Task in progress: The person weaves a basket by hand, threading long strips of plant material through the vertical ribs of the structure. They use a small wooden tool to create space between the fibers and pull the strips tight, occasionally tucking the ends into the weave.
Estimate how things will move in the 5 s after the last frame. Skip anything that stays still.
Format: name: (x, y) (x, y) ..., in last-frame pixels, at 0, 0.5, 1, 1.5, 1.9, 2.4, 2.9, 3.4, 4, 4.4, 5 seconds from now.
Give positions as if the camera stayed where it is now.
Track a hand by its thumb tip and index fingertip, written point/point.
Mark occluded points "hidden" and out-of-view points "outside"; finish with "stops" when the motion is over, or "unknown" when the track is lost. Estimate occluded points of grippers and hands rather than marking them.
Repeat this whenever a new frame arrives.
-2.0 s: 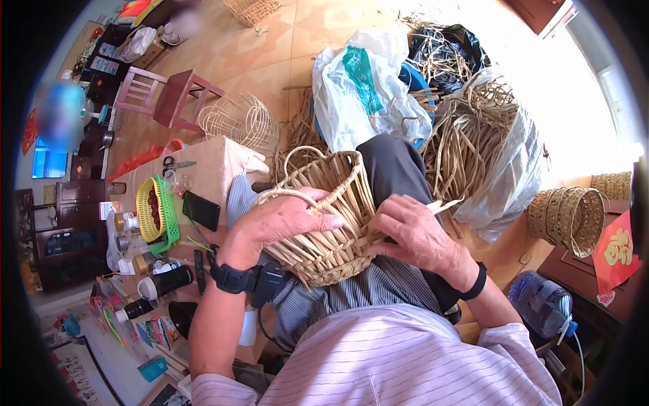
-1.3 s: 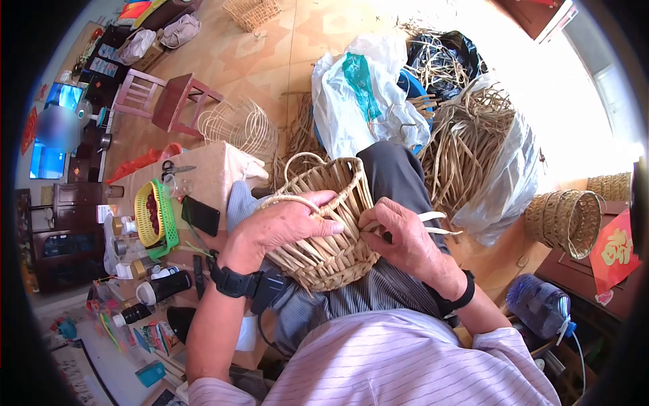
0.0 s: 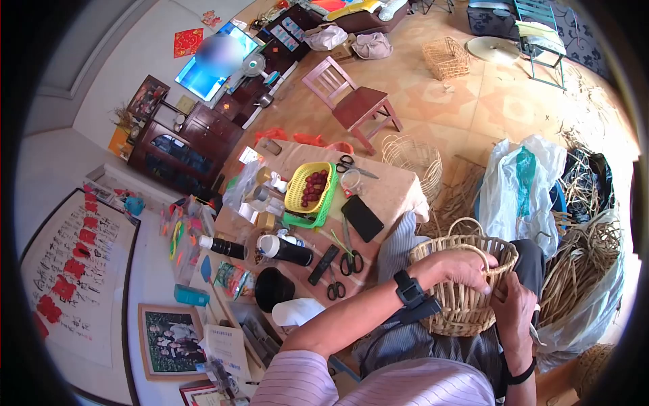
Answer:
long dried plant strip: (534, 308) (534, 308) (501, 302) (540, 310) (493, 307) (531, 318) (544, 309) (547, 309) (541, 317) (502, 308) (504, 308)
left hand: (486, 292)/(492, 271) (488, 296)/(486, 272) (490, 300)/(483, 280) (474, 299)/(479, 279) (483, 299)/(478, 282) (482, 296)/(483, 271) (479, 296)/(484, 267) (484, 301)/(483, 288) (479, 297)/(486, 273) (479, 297)/(485, 282) (482, 300)/(487, 287)
right hand: (497, 292)/(507, 291) (498, 299)/(501, 296) (499, 309)/(504, 302) (490, 312)/(497, 312) (493, 301)/(498, 295) (491, 298)/(495, 295) (497, 299)/(505, 292) (493, 304)/(498, 291) (490, 306)/(498, 297) (501, 320)/(502, 316) (499, 315)/(501, 306)

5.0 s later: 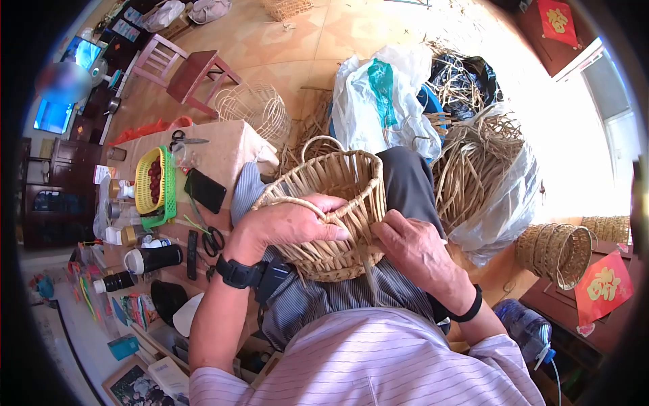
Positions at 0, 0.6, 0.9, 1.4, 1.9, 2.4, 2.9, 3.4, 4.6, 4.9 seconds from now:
woven basket with loop handles: (324, 215) (336, 208) (330, 208) (323, 204) (324, 208) (330, 212) (326, 213) (322, 215) (323, 216) (328, 212)
long dried plant strip: (379, 242) (396, 221) (398, 206) (398, 236) (445, 224) stops
long dried plant strip: (371, 282) (371, 282) (371, 282) (371, 282) (373, 260) (395, 277) (413, 230) (348, 275) (350, 290) (357, 287)
left hand: (350, 237)/(357, 217) (321, 245)/(337, 226) (321, 249)/(338, 233) (319, 249)/(317, 226) (345, 233)/(334, 211) (337, 225)/(340, 215) (347, 215)/(341, 204) (345, 220)/(353, 213) (337, 224)/(342, 222) (346, 226)/(343, 225)
right hand: (386, 244)/(383, 233) (407, 209)/(409, 209) (411, 203)/(407, 225) (452, 189)/(434, 202) (370, 272)/(377, 260) (396, 274)/(382, 279) (464, 188)/(438, 199) (359, 233)/(367, 232) (370, 251)/(369, 244) (363, 240)/(366, 230)

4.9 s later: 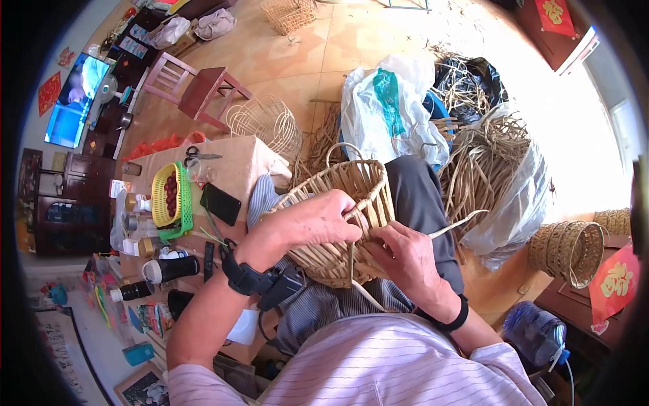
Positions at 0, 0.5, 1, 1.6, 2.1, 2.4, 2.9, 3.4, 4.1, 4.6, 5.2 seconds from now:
long dried plant strip: (363, 290) (364, 289) (369, 286) (379, 284) (376, 286) (374, 287) (386, 276) (389, 270) (389, 289) (380, 296) (381, 293)
left hand: (354, 234)/(352, 234) (354, 239)/(356, 228) (358, 236)/(356, 218) (359, 229)/(358, 215) (362, 235)/(362, 212) (363, 241)/(365, 212) (355, 220)/(359, 205) (358, 228)/(356, 210) (359, 216)/(354, 206) (360, 230)/(357, 212) (370, 232)/(363, 207)
right hand: (371, 247)/(374, 238) (376, 243)/(378, 238) (377, 243)/(378, 234) (377, 243)/(380, 235) (378, 244)/(382, 236) (377, 244)/(383, 235) (380, 241)/(381, 233) (381, 243)/(387, 233) (374, 244)/(381, 238) stops

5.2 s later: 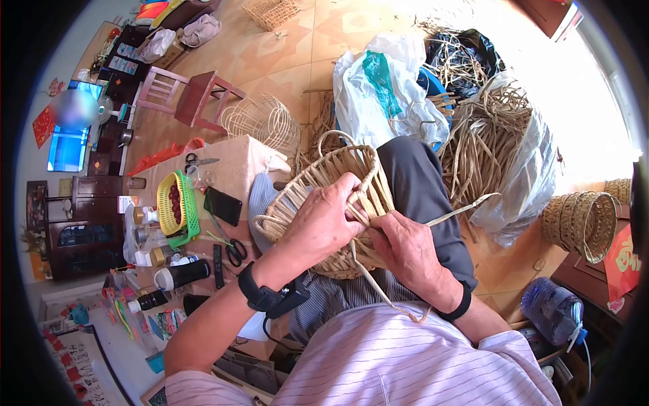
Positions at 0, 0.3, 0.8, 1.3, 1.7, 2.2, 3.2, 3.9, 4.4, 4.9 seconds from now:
long dried plant strip: (452, 214) (452, 214) (452, 214) (452, 214) (452, 214) (452, 214) (454, 215) (448, 215) (453, 213) (410, 243)
long dried plant strip: (374, 285) (375, 288) (376, 284) (379, 282) (376, 281) (374, 286) (331, 282) (376, 248) (352, 254) (394, 215)
left hand: (364, 220)/(355, 195) (364, 221)/(353, 199) (360, 224)/(356, 197) (357, 230)/(359, 201) (362, 227)/(360, 200) (363, 228)/(360, 206) (352, 235)/(354, 208) (363, 267)/(364, 262) (353, 271)/(341, 269) (356, 249)/(358, 242)
right hand: (373, 235)/(378, 228) (372, 234)/(377, 227) (373, 235)/(374, 224) (378, 236)/(380, 224) (376, 239)/(373, 227) (373, 241)/(378, 229) (399, 224)/(402, 225) (370, 230)/(378, 198) (389, 231)/(391, 218) (422, 209)/(423, 206)

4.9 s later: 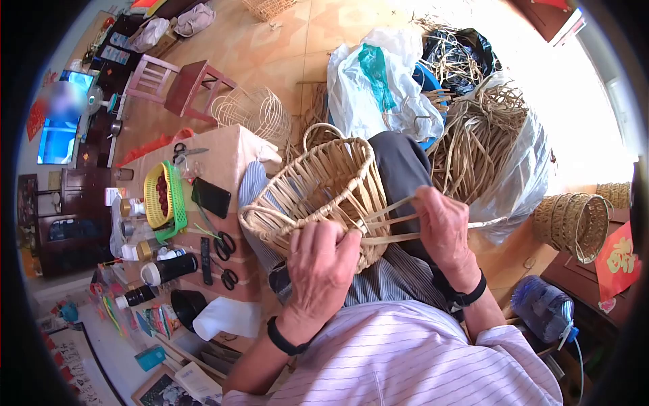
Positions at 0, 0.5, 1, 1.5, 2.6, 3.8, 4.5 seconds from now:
long dried plant strip: (408, 238) (408, 238) (453, 233) (371, 244) (399, 225) (346, 225) (355, 257)
long dried plant strip: (393, 208) (409, 210) (453, 201) stops
left hand: (352, 243)/(354, 236) (346, 245)/(350, 231) (355, 218)/(336, 201) (339, 216)/(324, 201) (329, 212)/(328, 205) (338, 217)/(334, 189) (336, 213)/(334, 188)
right hand: (420, 203)/(421, 200) (458, 183)/(457, 189) (383, 238)/(391, 229) (378, 241)/(380, 233) (489, 179)/(467, 190) (350, 228)/(357, 221) (362, 257)/(380, 260)

